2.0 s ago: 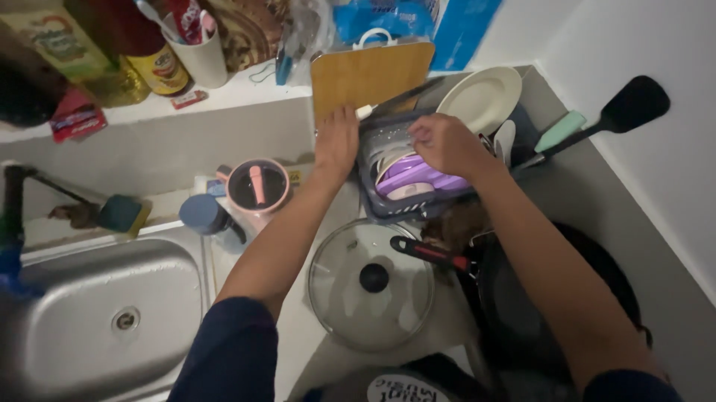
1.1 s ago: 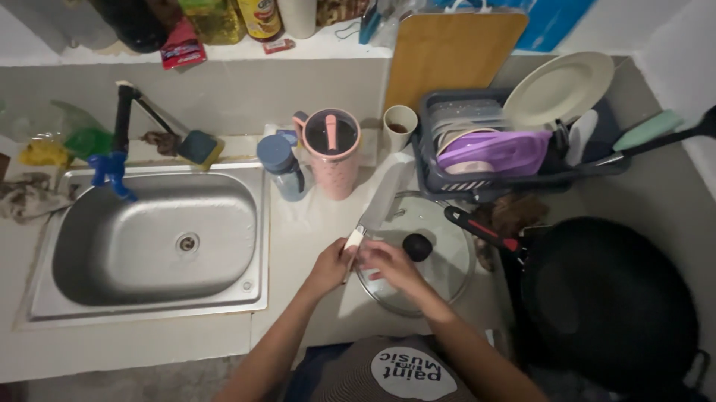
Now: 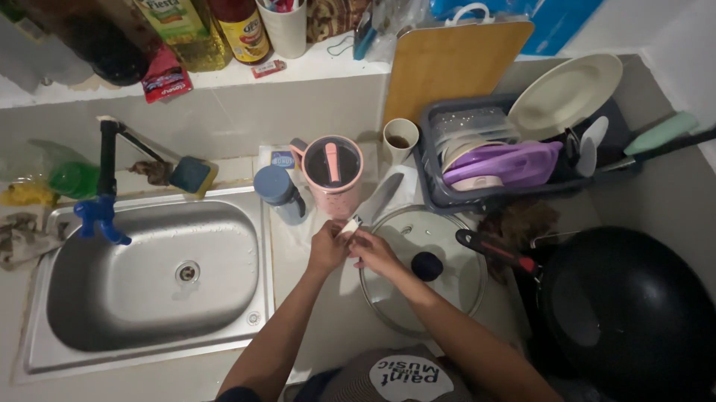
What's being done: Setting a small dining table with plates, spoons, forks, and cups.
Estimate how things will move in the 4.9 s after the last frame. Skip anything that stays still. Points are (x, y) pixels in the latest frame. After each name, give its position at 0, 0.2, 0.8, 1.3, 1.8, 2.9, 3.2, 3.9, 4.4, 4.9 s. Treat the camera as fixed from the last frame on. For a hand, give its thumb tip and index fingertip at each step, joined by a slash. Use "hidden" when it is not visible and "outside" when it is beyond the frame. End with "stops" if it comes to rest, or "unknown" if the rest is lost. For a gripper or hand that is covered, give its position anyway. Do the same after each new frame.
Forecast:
left hand: (348, 231)/(343, 228) (348, 231)/(343, 226) (346, 231)/(344, 226) (380, 231)/(380, 230) (465, 129)/(466, 120) (462, 131)/(461, 124) (457, 131)/(462, 122) (452, 143)/(458, 124) (450, 139)/(460, 120) (454, 131)/(460, 117)
right hand: (352, 246)/(351, 232) (352, 244)/(351, 231) (348, 244)/(349, 231) (450, 188)/(444, 180) (500, 142)/(497, 136) (500, 149)/(493, 135) (500, 148)/(492, 136) (500, 142)/(495, 136) (500, 138)/(494, 134) (499, 134)/(497, 133)

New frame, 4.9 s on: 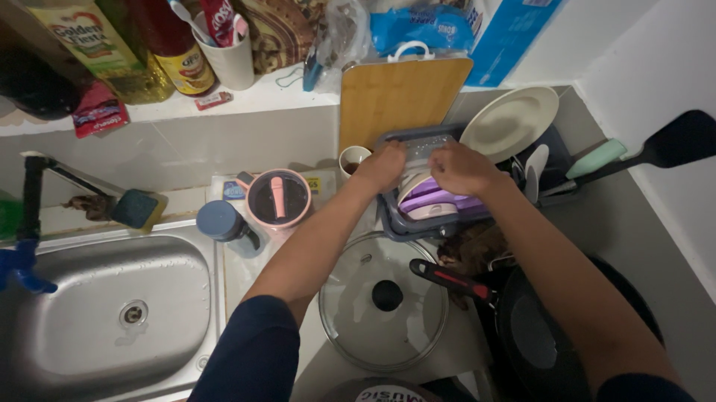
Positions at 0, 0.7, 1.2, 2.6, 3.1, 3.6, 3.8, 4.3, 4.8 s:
clear plastic container: (421, 153) (417, 153) (422, 153) (425, 146) (425, 144) (428, 144) (431, 146) (446, 141) (433, 143)
cream plate: (510, 125) (510, 125) (510, 125) (510, 125) (510, 125) (510, 125) (510, 125) (510, 125) (514, 109)
left hand: (397, 167)/(401, 153) (401, 166)/(406, 144) (394, 165)/(400, 151) (396, 169)/(400, 159) (395, 171)/(402, 160) (395, 173)/(401, 157) (397, 164)/(399, 155) (427, 164)/(427, 159) (445, 154)/(451, 140)
right hand: (436, 169)/(434, 167) (424, 162)/(409, 133) (422, 156)/(417, 133) (456, 138)/(467, 149) (447, 136)/(460, 143) (461, 132)/(465, 134) (470, 133)/(475, 131) (525, 109)/(519, 107) (522, 90)/(513, 74)

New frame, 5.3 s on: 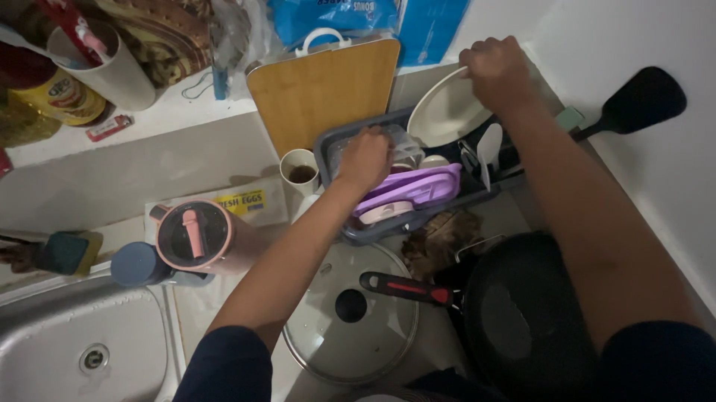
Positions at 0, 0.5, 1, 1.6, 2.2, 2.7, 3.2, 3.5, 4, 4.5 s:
clear plastic container: (386, 145) (383, 142) (396, 140) (391, 135) (390, 136) (390, 135) (390, 129) (391, 125) stops
cream plate: (451, 107) (448, 91) (462, 100) (467, 104) (466, 106) (462, 102) (475, 100) stops
left hand: (388, 154)/(390, 150) (384, 155)/(386, 149) (370, 154)/(371, 150) (361, 157)/(359, 146) (359, 162)/(359, 136) (361, 160)/(361, 143) (361, 156)/(368, 135) (374, 149)/(379, 134) (382, 148)/(384, 137) (378, 152)/(368, 132)
right hand: (463, 70)/(469, 70) (479, 52)/(479, 52) (489, 64)/(491, 67) (493, 74)/(492, 68) (496, 74)/(492, 66) (479, 76)/(486, 53) (413, 123)/(412, 109) (415, 135)/(398, 104) (412, 138)/(406, 106) (428, 145)/(442, 129)

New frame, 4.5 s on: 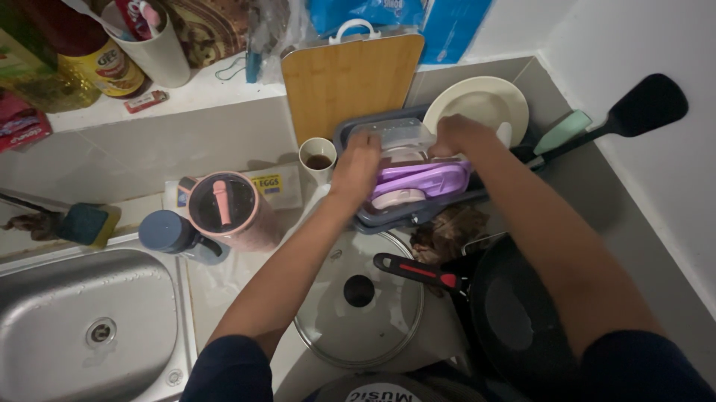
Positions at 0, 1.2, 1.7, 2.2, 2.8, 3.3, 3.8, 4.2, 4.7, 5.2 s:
cream ribbed cup: (451, 157) (459, 155) (460, 154) (446, 150) (419, 170) outside outside hidden hidden hidden
left hand: (385, 160)/(376, 140) (368, 174)/(371, 151) (375, 168)/(373, 154) (406, 167)/(402, 160) (396, 177)/(396, 167) (363, 327)/(354, 285) outside outside outside unknown
right hand: (433, 156)/(448, 142) (443, 159)/(459, 133) (442, 148)/(459, 124) (428, 142)/(441, 113) (429, 119)/(446, 86) (430, 269)/(419, 247) outside outside outside unknown

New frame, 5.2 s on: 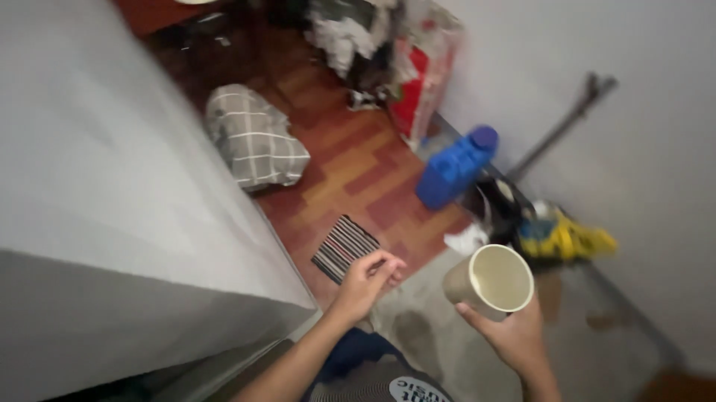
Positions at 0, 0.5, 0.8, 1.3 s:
cream ribbed cup: (490, 281) (421, 129) (399, 85) (360, 0)
left hand: (394, 263)/(402, 268) (361, 137)/(370, 141) (357, 92)/(353, 90) (357, 18)/outside
right hand: (461, 307)/(488, 272) (409, 157)/(415, 129) (394, 111)/(396, 88) (366, 30)/(359, 4)

